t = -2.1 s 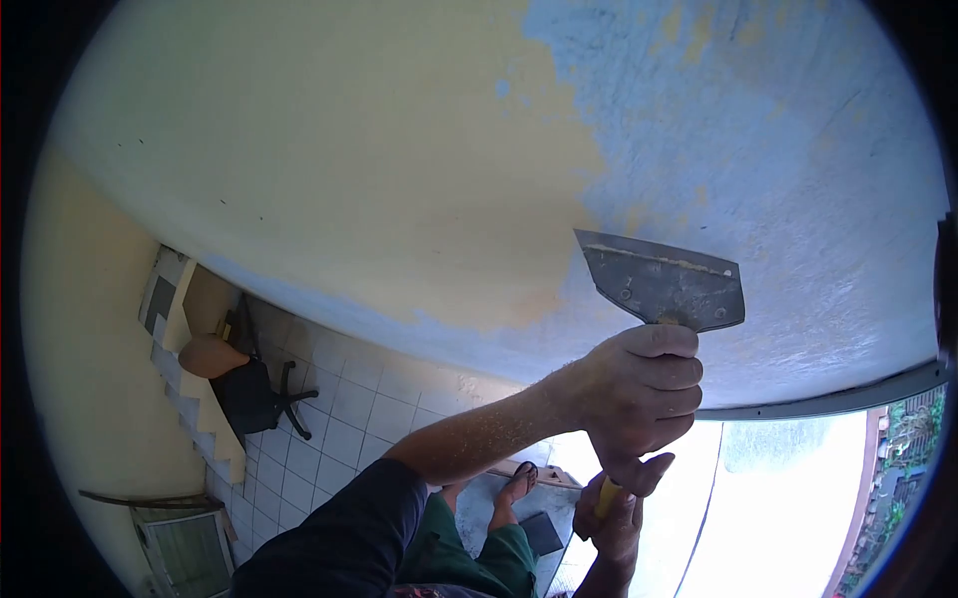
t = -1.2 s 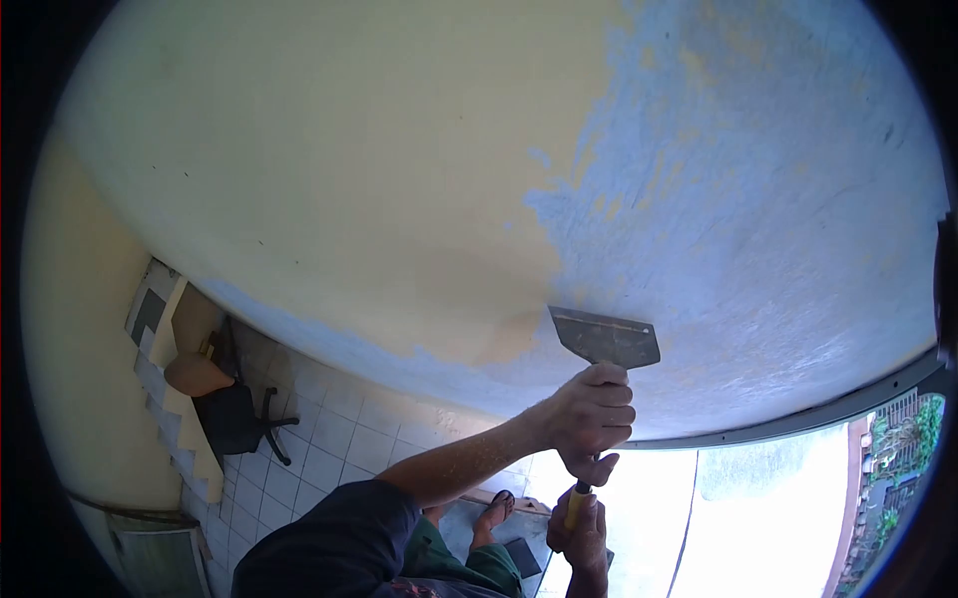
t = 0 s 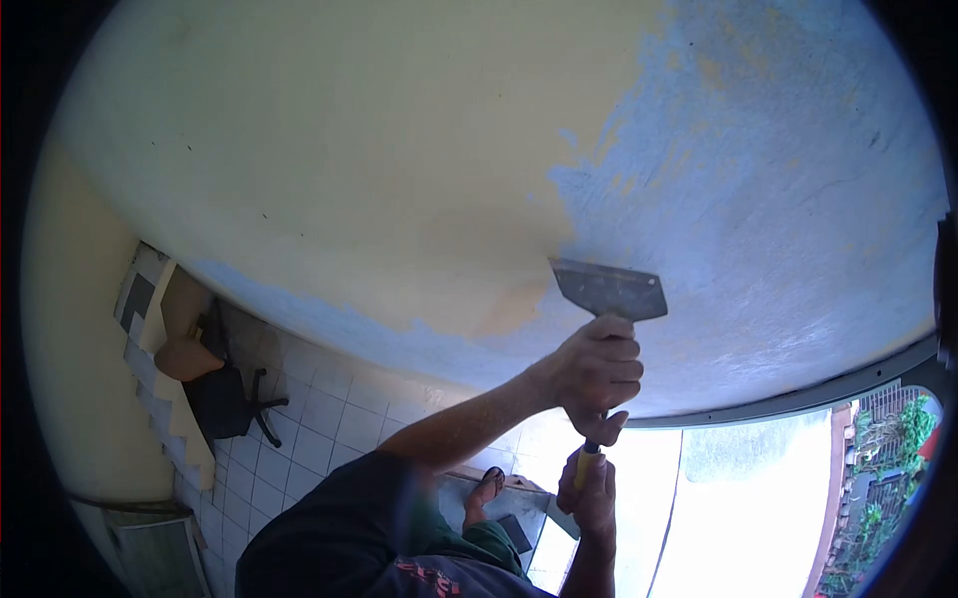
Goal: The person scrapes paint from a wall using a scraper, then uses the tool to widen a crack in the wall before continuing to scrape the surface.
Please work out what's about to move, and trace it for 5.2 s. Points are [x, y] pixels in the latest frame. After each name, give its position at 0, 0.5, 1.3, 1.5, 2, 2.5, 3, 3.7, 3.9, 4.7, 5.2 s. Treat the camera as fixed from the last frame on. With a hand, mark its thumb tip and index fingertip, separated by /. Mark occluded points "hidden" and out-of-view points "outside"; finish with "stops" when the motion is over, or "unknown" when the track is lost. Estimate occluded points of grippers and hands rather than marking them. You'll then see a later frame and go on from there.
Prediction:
wide metal paint scraper with yellow and black handle: [609, 298] [613, 292] [630, 284] [639, 270] [639, 277] [667, 233] [685, 253] [710, 234] [712, 243] [743, 224] [685, 249]
left hand: [619, 407]/[604, 392] [623, 412]/[603, 393] [642, 411]/[624, 392] [652, 407]/[632, 389] [644, 414]/[630, 394] [674, 400]/[654, 377] [681, 407]/[668, 385] [709, 406]/[687, 382] [705, 406]/[685, 382] [738, 396]/[715, 371] [678, 404]/[663, 389]
right hand: [606, 452]/[567, 475] [604, 456]/[563, 477] [622, 457]/[581, 478] [629, 459]/[586, 479] [624, 461]/[584, 481] [640, 456]/[592, 474] [644, 456]/[597, 478] [656, 464]/[606, 487] [660, 458]/[610, 481] [687, 456]/[631, 480] [643, 457]/[594, 481]

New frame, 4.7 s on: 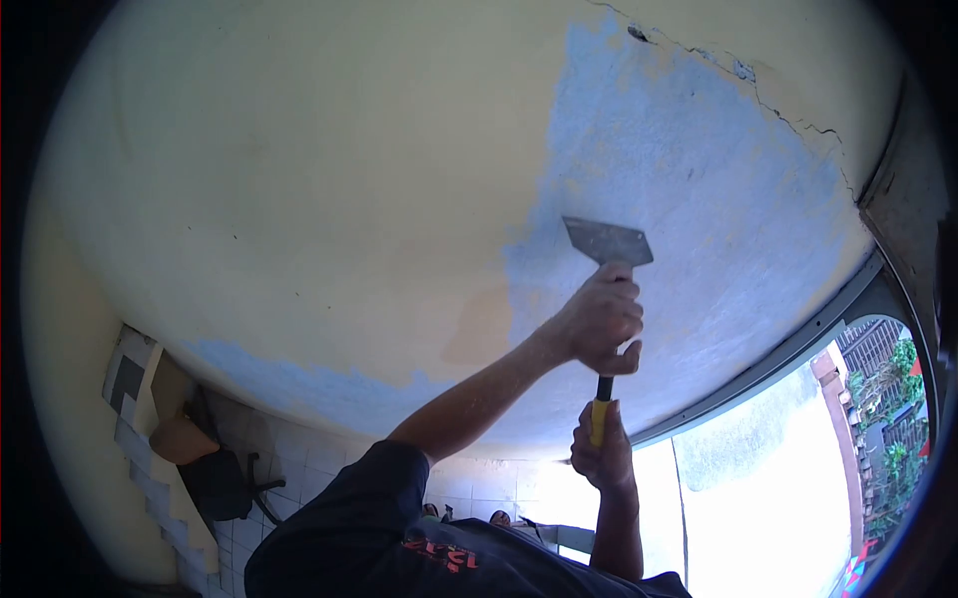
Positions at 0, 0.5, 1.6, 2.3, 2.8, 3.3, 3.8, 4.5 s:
wide metal paint scraper with yellow and black handle: [611, 250] [582, 275] [564, 273] [576, 252] [570, 284] [561, 273] [573, 247] [583, 233]
left hand: [633, 348]/[615, 338] [600, 366]/[587, 359] [575, 393]/[559, 376] [590, 375]/[573, 361] [584, 388]/[572, 376] [583, 377]/[568, 366] [595, 365]/[577, 351] [603, 357]/[586, 346]
right hand: [620, 400]/[587, 427] [595, 415]/[565, 441] [567, 437]/[531, 457] [582, 429]/[545, 454] [580, 440]/[545, 465] [577, 432]/[544, 460] [588, 422]/[552, 448] [595, 419]/[558, 446]

